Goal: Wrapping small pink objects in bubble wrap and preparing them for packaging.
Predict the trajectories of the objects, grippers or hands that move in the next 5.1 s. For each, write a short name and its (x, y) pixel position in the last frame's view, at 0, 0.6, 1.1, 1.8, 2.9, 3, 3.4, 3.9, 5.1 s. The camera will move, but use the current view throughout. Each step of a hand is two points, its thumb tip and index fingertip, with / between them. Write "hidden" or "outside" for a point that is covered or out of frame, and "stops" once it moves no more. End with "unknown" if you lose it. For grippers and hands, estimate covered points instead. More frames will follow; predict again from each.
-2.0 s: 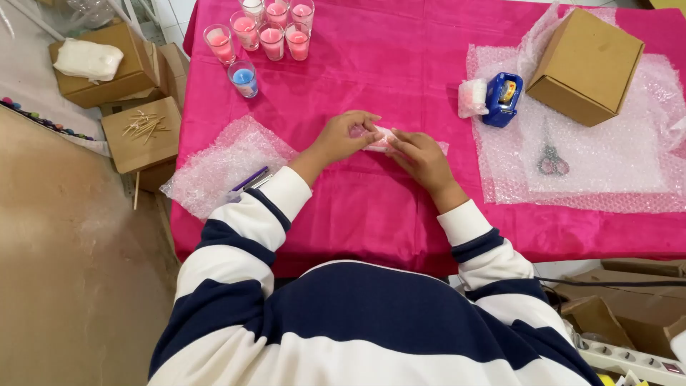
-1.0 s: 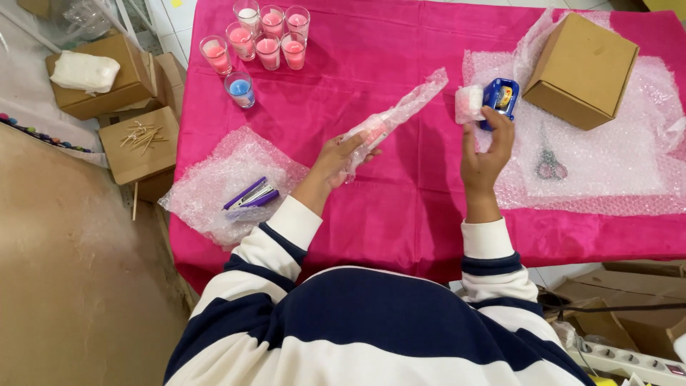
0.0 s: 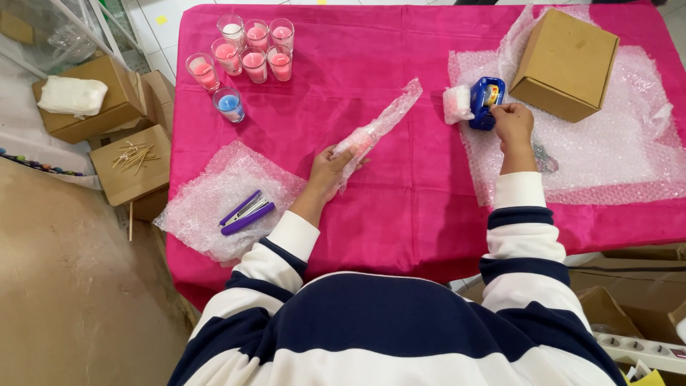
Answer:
pink candle in bubble wrap: (361, 142) (365, 142) (365, 144) (366, 144) (368, 111) (368, 116) stops
left hand: (358, 147)/(352, 146) (363, 149)/(356, 146) (364, 150)/(357, 145) (365, 151)/(358, 145) (364, 121)/(353, 120) (364, 126)/(352, 124) (369, 133)/(356, 123) (366, 135)/(348, 119) (372, 138)/(351, 117)
right hand: (496, 104)/(497, 107) (499, 107)/(500, 109) (499, 113)/(502, 116) (492, 120)/(492, 123) (421, 113)/(422, 107) (403, 119)/(407, 108) (388, 126)/(402, 108) (381, 130)/(397, 111) (377, 132)/(395, 116)

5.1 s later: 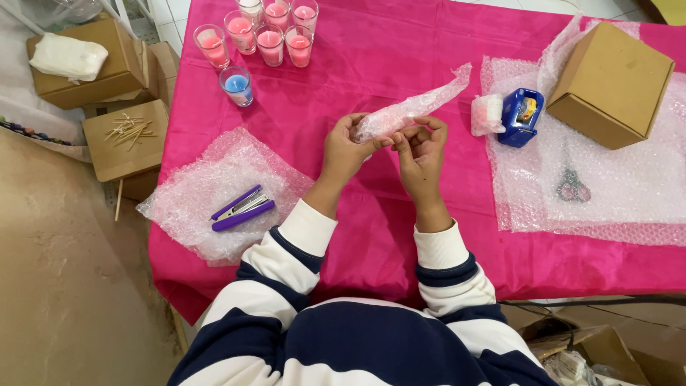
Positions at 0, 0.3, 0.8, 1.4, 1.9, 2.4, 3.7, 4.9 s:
pink candle in bubble wrap: (387, 120) (386, 120) (388, 120) (390, 120) (393, 121) (393, 124) (374, 127) (389, 137)
left hand: (389, 141)/(367, 115) (391, 142)/(369, 114) (390, 138)/(367, 113) (386, 134)/(370, 116) (385, 132)/(375, 122) (383, 131)/(375, 125) (363, 122)/(352, 107) (383, 137)/(380, 120)
right hand: (397, 134)/(419, 119) (395, 134)/(419, 118) (393, 134)/(416, 118) (395, 131)/(425, 118) (398, 132)/(434, 119) (396, 135)/(417, 118) (399, 135)/(407, 116) (408, 131)/(419, 111)

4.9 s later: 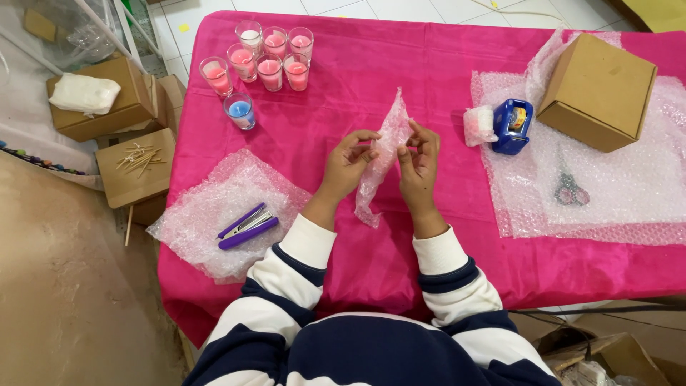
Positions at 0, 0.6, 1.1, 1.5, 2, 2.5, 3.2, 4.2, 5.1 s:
pink candle in bubble wrap: (385, 150) (384, 158) (380, 157) (377, 157) (376, 157) (369, 163) stops
left hand: (379, 151)/(375, 135) (379, 153)/(381, 145) (375, 151)/(375, 144) (376, 152)/(375, 147) (373, 155)/(363, 130) (364, 147)/(363, 138) (375, 152)/(373, 142) (378, 152)/(376, 140) (379, 175)/(374, 156)
right hand: (403, 144)/(412, 124) (401, 143)/(406, 142) (402, 144)/(411, 133) (379, 152)/(384, 144) (380, 152)/(381, 150) (370, 162)/(371, 161) (380, 151)/(386, 138) (389, 156)/(381, 149) (396, 156)/(389, 149)

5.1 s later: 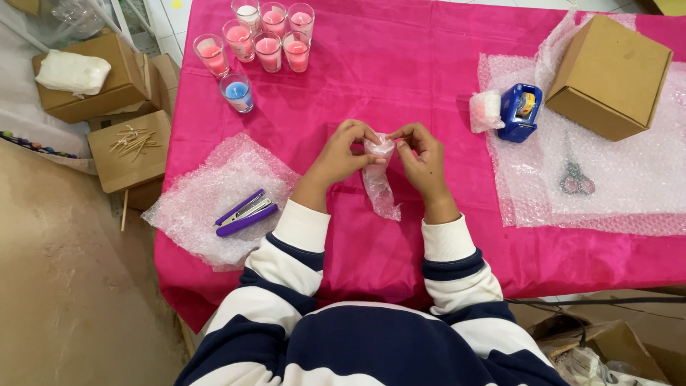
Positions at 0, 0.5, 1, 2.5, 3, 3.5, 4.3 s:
pink candle in bubble wrap: (376, 153) (378, 153) (380, 152) (386, 147) (388, 140) (389, 140) (393, 137)
left hand: (382, 163)/(377, 143) (381, 161)/(373, 146) (384, 162)/(374, 145) (389, 165)/(388, 139) (391, 159)/(383, 144) (390, 156)/(382, 146) (390, 151)/(376, 134)
right hand: (401, 143)/(393, 136) (388, 146)/(382, 147) (393, 139)/(399, 118) (391, 148)/(396, 118) (391, 147)/(405, 114) (393, 148)/(407, 116) (387, 150)/(410, 119)

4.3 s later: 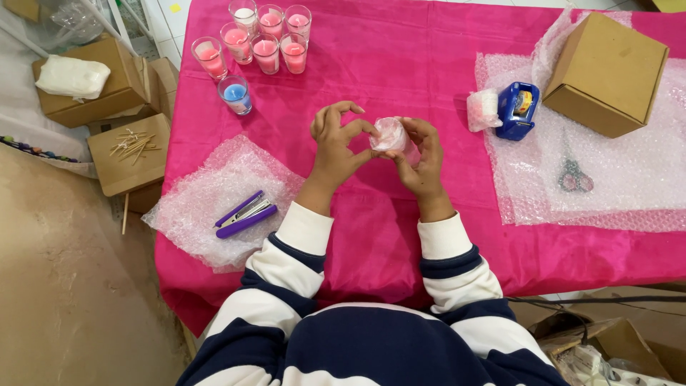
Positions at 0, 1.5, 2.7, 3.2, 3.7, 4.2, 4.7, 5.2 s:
pink candle in bubble wrap: (390, 136) (394, 128) (399, 125) (412, 128) (400, 130) (398, 130) (421, 126) (447, 120)
left hand: (387, 150)/(373, 134) (375, 131)/(384, 120) (370, 125)/(377, 113) (400, 164)/(393, 122) (393, 148)/(386, 122) (388, 150)/(382, 125) (389, 155)/(386, 135) (358, 121)/(359, 109)
right hand: (384, 150)/(407, 118) (389, 144)/(413, 120) (395, 140)/(419, 109) (429, 140)/(437, 108) (408, 146)/(416, 122) (409, 146)/(408, 126) (439, 134)/(449, 106) (473, 125)/(454, 116)

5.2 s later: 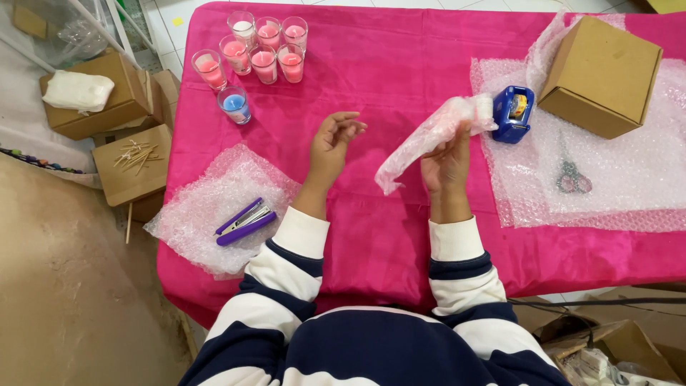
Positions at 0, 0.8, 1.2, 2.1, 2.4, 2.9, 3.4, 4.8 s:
pink candle in bubble wrap: (443, 124) (378, 137) (380, 155) (376, 166) (372, 164) (372, 161) (373, 162) (376, 157)
left hand: (354, 127)/(356, 115) (366, 133)/(361, 117) (374, 140)/(378, 129) (383, 149)/(384, 146) (376, 146)/(374, 146) (377, 144)/(375, 139) (374, 151)/(374, 141) (376, 147)/(373, 133)
right hand: (469, 128)/(450, 120) (375, 151)/(387, 135) (396, 134)/(391, 126) (386, 140)/(392, 139) (385, 144)/(392, 133) (378, 150)/(386, 141) (380, 151)/(388, 144) (386, 149)/(386, 138)

